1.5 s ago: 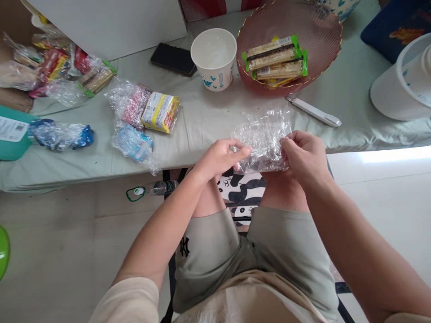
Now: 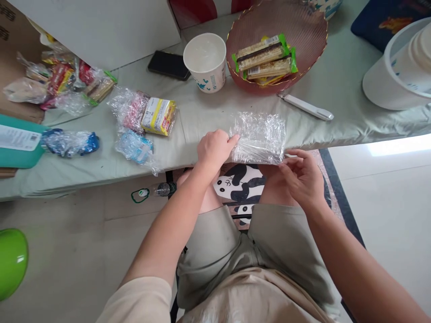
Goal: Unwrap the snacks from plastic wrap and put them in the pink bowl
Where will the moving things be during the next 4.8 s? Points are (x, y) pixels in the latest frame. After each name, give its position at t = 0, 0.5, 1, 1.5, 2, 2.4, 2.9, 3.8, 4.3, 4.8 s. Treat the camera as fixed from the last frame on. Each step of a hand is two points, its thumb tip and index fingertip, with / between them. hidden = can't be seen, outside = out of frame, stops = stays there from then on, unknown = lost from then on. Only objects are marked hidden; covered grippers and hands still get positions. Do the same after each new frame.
clear plastic wrap sheet: (258, 139) (259, 138) (245, 143) (237, 146) (233, 148) (238, 151) (241, 169) (244, 183) (241, 186) (251, 186)
left hand: (238, 137)/(224, 151) (243, 153)/(234, 158) (235, 157)/(226, 173) (226, 158)/(216, 174) (225, 159)/(215, 174) (228, 164)/(219, 180) (227, 165)/(228, 167) (219, 169)/(222, 172) (230, 179)/(233, 171) (245, 180)/(254, 168)
right hand: (278, 165)/(283, 154) (281, 164)/(283, 157) (268, 170)/(274, 158) (260, 167)/(261, 161) (255, 169)/(257, 154) (261, 166)/(271, 146) (255, 173)/(268, 143) (267, 176)/(262, 178) (263, 175)/(263, 169) (246, 188)/(250, 189)

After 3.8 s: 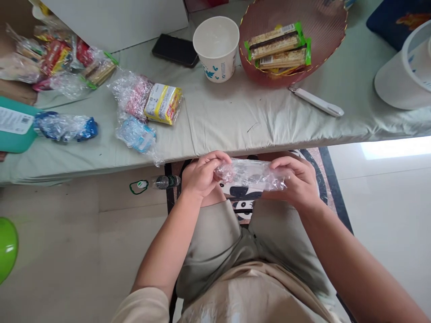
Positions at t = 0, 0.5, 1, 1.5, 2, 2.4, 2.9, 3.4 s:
clear plastic wrap sheet: (251, 175) (247, 179) (259, 177) (255, 167) (264, 92) outside outside (213, 42)
left hand: (225, 160)/(228, 164) (237, 171)/(239, 163) (253, 172)/(263, 160) (245, 164)/(255, 147) (257, 101)/(251, 76) (216, 74)/(214, 81) (202, 63)/(195, 65) (203, 63)/(188, 57)
right hand: (274, 169)/(269, 171) (271, 168)/(269, 163) (255, 180)/(258, 181) (260, 170)/(263, 156) (263, 103)/(269, 102) (235, 16)/outside (208, 19)/(208, 16) (219, 43)/(213, 36)

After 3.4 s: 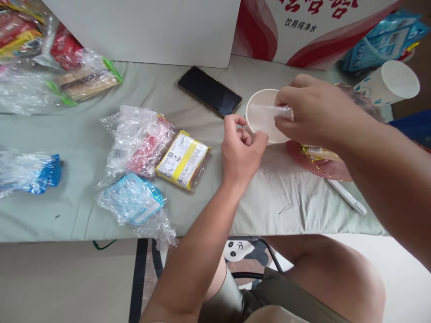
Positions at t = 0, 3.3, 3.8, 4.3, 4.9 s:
clear plastic wrap sheet: (272, 114) (274, 128) stops
yellow Nabati wafer packet: (183, 161) (183, 161) (228, 181) (284, 207) (291, 188)
clear plastic wrap sheet: (185, 162) (185, 162) (229, 182) (283, 206) (287, 186)
left hand: (258, 135)/(246, 127) (238, 206)/(229, 235) unknown
right hand: (281, 120)/(280, 114) (223, 186)/(211, 162) unknown

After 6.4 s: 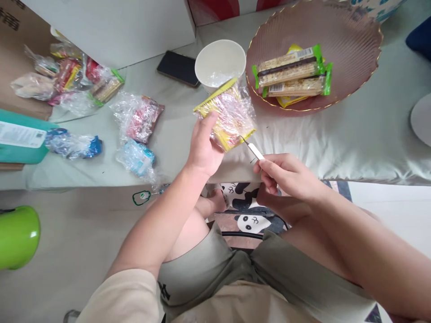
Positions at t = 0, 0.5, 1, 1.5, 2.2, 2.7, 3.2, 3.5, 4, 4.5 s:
yellow Nabati wafer packet: (228, 115) (238, 132) (251, 145) stops
clear plastic wrap sheet: (229, 115) (240, 132) (251, 143) (267, 145) (261, 144) (253, 142) (248, 145) (244, 148) (255, 163) (251, 159)
white utility knife: (259, 156) (294, 142) (315, 149) stops
left hand: (211, 102)/(228, 107) (233, 132)/(216, 133) (241, 145)/(226, 152) (236, 145)/(226, 144) (224, 131)/(219, 142) (200, 127)/(193, 129) (222, 132)/(221, 133) (218, 145)/(218, 146) (219, 179)/(203, 189) (222, 157)/(228, 140)
right hand: (255, 163)/(256, 176) (295, 146)/(291, 140) (251, 164)/(250, 157) (309, 152)/(312, 153) (304, 145)/(295, 138) (314, 146)/(312, 128) (274, 141)/(270, 141) (278, 162)/(271, 172) (278, 181)/(286, 192) (286, 167)/(283, 139)

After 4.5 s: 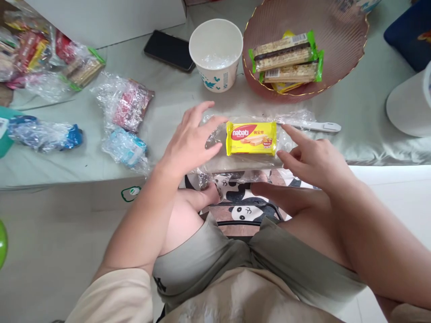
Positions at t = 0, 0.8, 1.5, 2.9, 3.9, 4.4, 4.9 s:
clear plastic wrap sheet: (248, 145) (241, 144) (248, 143) (249, 141) (275, 131) (252, 134) (270, 142)
left hand: (218, 144)/(225, 127) (198, 98)/(194, 103) (202, 90)/(199, 96) (206, 95)/(199, 94) (289, 70)/(287, 69) (221, 142)/(219, 118) (263, 148)/(274, 138)
right hand: (281, 152)/(277, 127) (283, 133)/(278, 113) (316, 115)/(306, 104) (310, 118)/(333, 84) (341, 93)/(363, 75) (263, 152)/(255, 141) (351, 135)/(360, 136)

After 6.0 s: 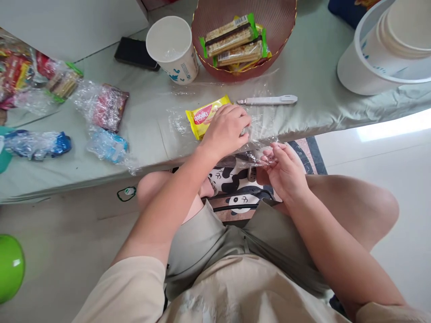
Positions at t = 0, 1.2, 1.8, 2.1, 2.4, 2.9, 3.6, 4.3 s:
right hand: (272, 145)/(272, 148) (252, 161)/(261, 170) (252, 170)/(267, 179) (270, 161)/(272, 168) (254, 164)/(270, 171) (290, 144)/(275, 150) (282, 150)/(291, 156) (280, 159)/(285, 165)

